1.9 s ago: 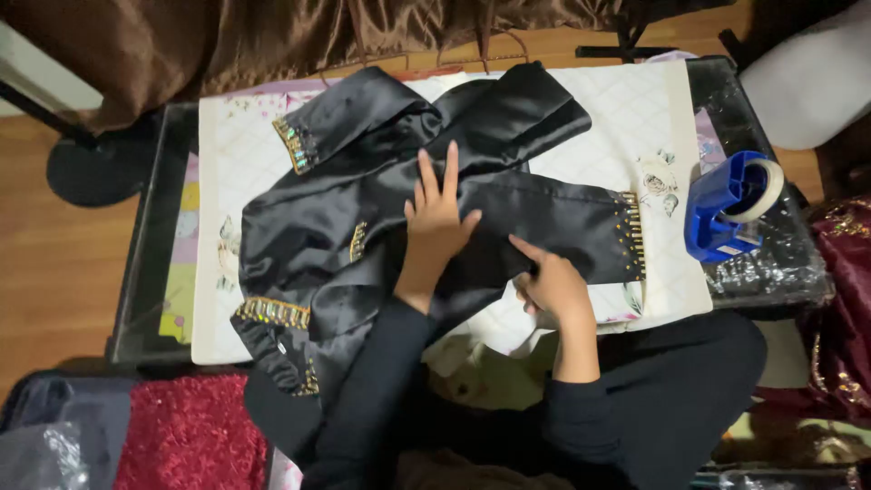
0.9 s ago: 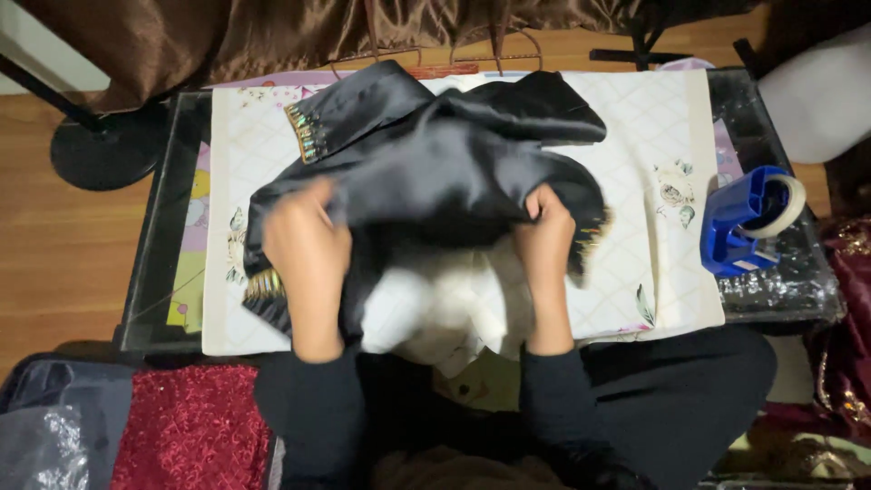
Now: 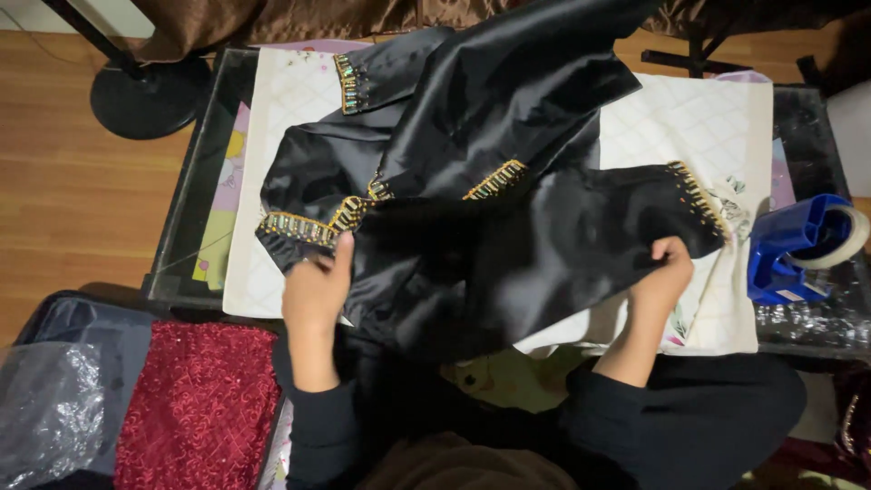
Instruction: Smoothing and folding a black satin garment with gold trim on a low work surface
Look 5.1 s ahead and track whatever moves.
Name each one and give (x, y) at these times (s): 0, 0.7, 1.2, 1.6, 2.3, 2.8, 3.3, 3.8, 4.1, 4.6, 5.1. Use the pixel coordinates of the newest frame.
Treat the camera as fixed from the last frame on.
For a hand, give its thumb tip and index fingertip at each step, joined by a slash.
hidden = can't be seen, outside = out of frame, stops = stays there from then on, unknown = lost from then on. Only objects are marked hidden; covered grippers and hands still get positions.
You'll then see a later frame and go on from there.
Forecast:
black satin garment with gold trim: (463, 197) (453, 168) (462, 178) (459, 179) (431, 152) (424, 150) (439, 173) (437, 182) (442, 183) (432, 178) (415, 178)
left hand: (347, 240)/(338, 277) (447, 236)/(402, 224) (444, 322)/(509, 319) (391, 254)/(419, 238) (335, 243)/(325, 235) (386, 221)/(383, 225) (400, 267)/(394, 246) (410, 279)/(399, 286) (535, 323)/(535, 314) (502, 275)/(497, 225) (507, 270)/(505, 219)
right hand: (643, 253)/(664, 257) (520, 264)/(519, 213) (561, 236)/(554, 218) (641, 251)/(627, 246) (569, 226)/(569, 222) (565, 235)/(579, 224) (586, 240)/(597, 229) (622, 270)/(632, 259) (625, 283)/(625, 274) (491, 220)/(504, 190) (579, 217)/(611, 199)

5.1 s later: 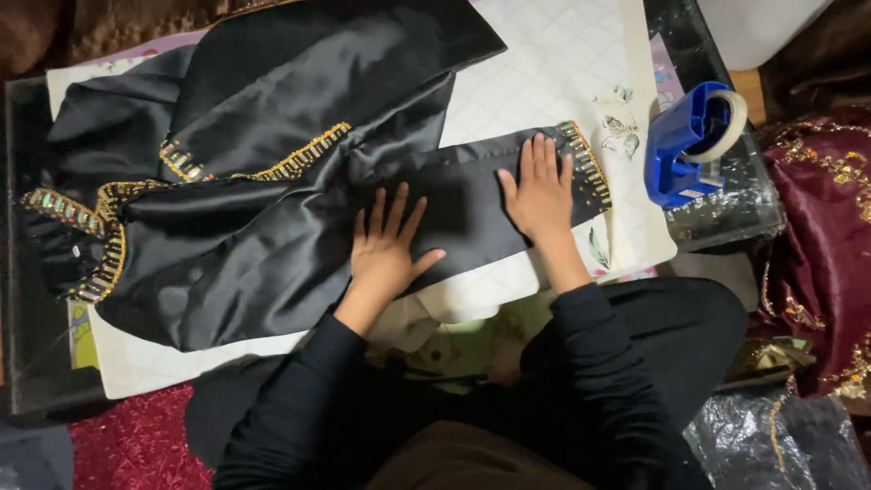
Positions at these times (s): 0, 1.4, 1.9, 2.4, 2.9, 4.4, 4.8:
black satin garment with gold trim: (306, 184) (312, 181) (312, 178) (306, 179) (306, 186) (291, 192) (277, 182)
left hand: (441, 255)/(423, 200) (475, 236)/(466, 192) (456, 239)/(450, 195) (437, 300)/(459, 245) (432, 283)/(449, 239) (309, 201)/(292, 204) (294, 191)/(271, 180)
right hand: (499, 174)/(527, 143) (526, 145)/(552, 114) (470, 206)/(470, 169) (497, 210)/(497, 187) (448, 162)/(443, 150) (308, 163)/(353, 184) (329, 178)/(318, 156)

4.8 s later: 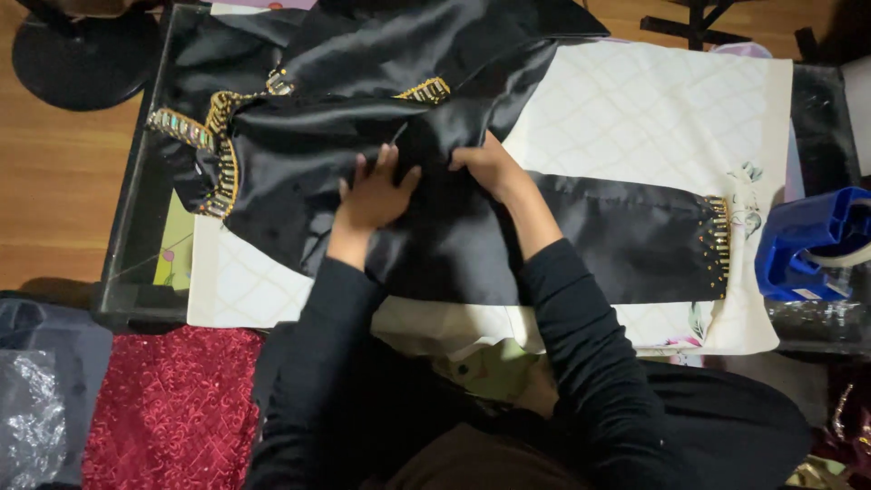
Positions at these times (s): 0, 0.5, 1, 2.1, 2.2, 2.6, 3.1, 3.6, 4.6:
black satin garment with gold trim: (401, 157) (410, 154) (408, 143) (408, 148) (409, 147) (401, 148) (409, 144) (434, 156) (415, 151)
left hand: (418, 169)/(393, 153) (484, 206)/(489, 187) (450, 193)/(443, 152) (517, 226)/(524, 192) (525, 230)/(545, 197) (516, 244)/(520, 199) (540, 243)/(557, 211) (554, 264)/(565, 226) (512, 240)/(518, 217)
right hand: (449, 167)/(443, 143) (487, 221)/(492, 197) (594, 228)/(608, 199) (625, 223)/(654, 195) (577, 219)/(589, 185) (548, 228)/(561, 189) (570, 226)/(595, 188) (587, 236)/(600, 204) (513, 229)/(528, 194)

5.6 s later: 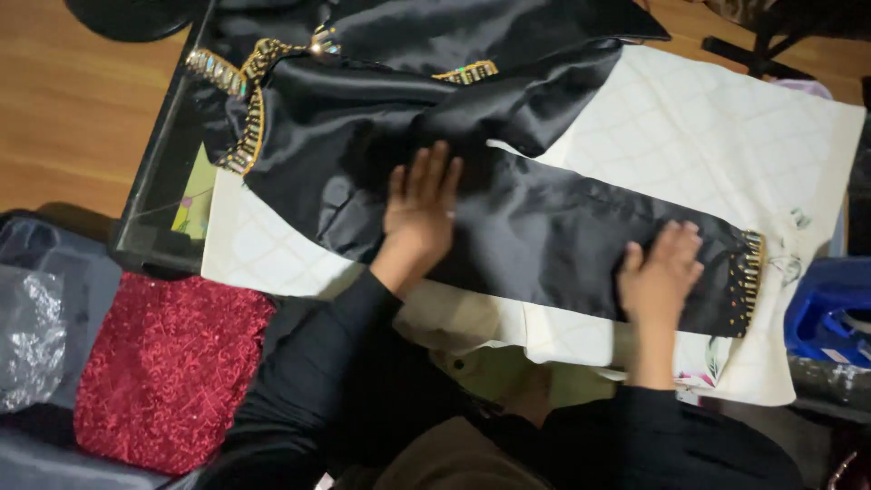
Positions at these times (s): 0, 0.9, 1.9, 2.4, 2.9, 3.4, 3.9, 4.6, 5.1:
black satin garment with gold trim: (442, 143) (439, 136) (450, 138) (451, 130) (453, 131) (460, 135) (452, 135) (454, 132) (453, 141)
left hand: (446, 213)/(456, 163) (443, 212)/(426, 164) (509, 199)/(519, 170) (496, 217)/(496, 166) (506, 218)/(504, 167) (523, 235)/(539, 193) stops
right hand: (631, 247)/(674, 224) (551, 212)/(572, 176) (518, 192)/(528, 154) (583, 217)/(605, 178) (669, 229)/(711, 213) (527, 235)/(546, 194) (654, 253)/(684, 223) (569, 230)/(595, 192) (681, 235)/(721, 219)

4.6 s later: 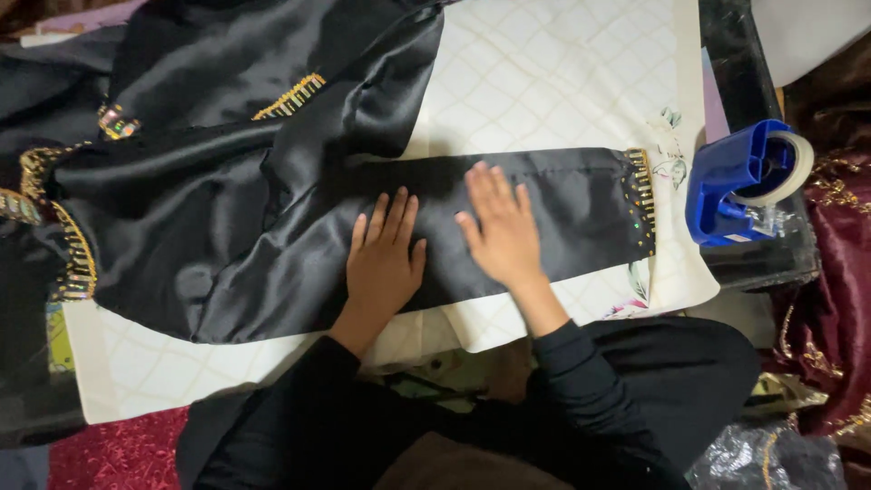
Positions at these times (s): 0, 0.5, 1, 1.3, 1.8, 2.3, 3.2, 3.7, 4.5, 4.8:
black satin garment with gold trim: (299, 170) (315, 172) (304, 184) (310, 183) (308, 185) (303, 190) (308, 173) (309, 166) (309, 166) (301, 179)
left hand: (420, 240)/(414, 195) (426, 241)/(410, 194) (415, 240)/(408, 200) (404, 243)/(382, 209) (317, 275)/(253, 262) (314, 238)/(263, 204) (382, 212)/(362, 175) (412, 225)/(394, 179) (418, 221)/(429, 190) (358, 233)/(339, 202)
right hand: (460, 219)/(469, 173) (573, 177)/(604, 147) (349, 238)/(330, 214) (360, 229)/(342, 207) (359, 235)/(344, 205) (365, 229)/(350, 201) (481, 188)/(501, 151) (419, 223)/(420, 177) (478, 206)/(483, 171) (358, 235)/(346, 206)

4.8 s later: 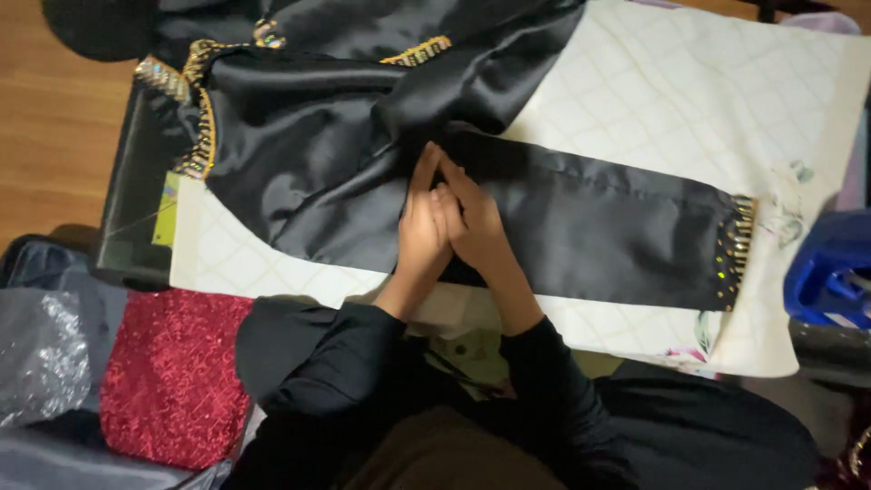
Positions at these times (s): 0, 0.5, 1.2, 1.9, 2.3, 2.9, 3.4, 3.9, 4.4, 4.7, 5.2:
black satin garment with gold trim: (408, 125) (408, 130) (406, 128) (422, 119) (430, 111) (423, 115) (412, 132) (415, 127) (420, 126) (423, 123) (429, 121)
left hand: (442, 191)/(434, 156) (440, 212)/(415, 167) (442, 210)/(415, 167) (523, 249)/(528, 206) (534, 233)/(546, 193) (523, 231)/(522, 187) (493, 227)/(490, 202) (415, 230)/(380, 191) (448, 213)/(440, 170) (447, 215)/(437, 175) (484, 225)/(486, 188)
right hand: (441, 193)/(439, 164) (448, 177)/(459, 138) (459, 184)/(475, 142) (512, 222)/(518, 182) (607, 225)/(624, 188) (648, 221)/(694, 206) (463, 206)/(453, 178) (473, 203)/(473, 164) (456, 206)/(461, 166) (545, 205)/(555, 165) (616, 217)/(649, 183)

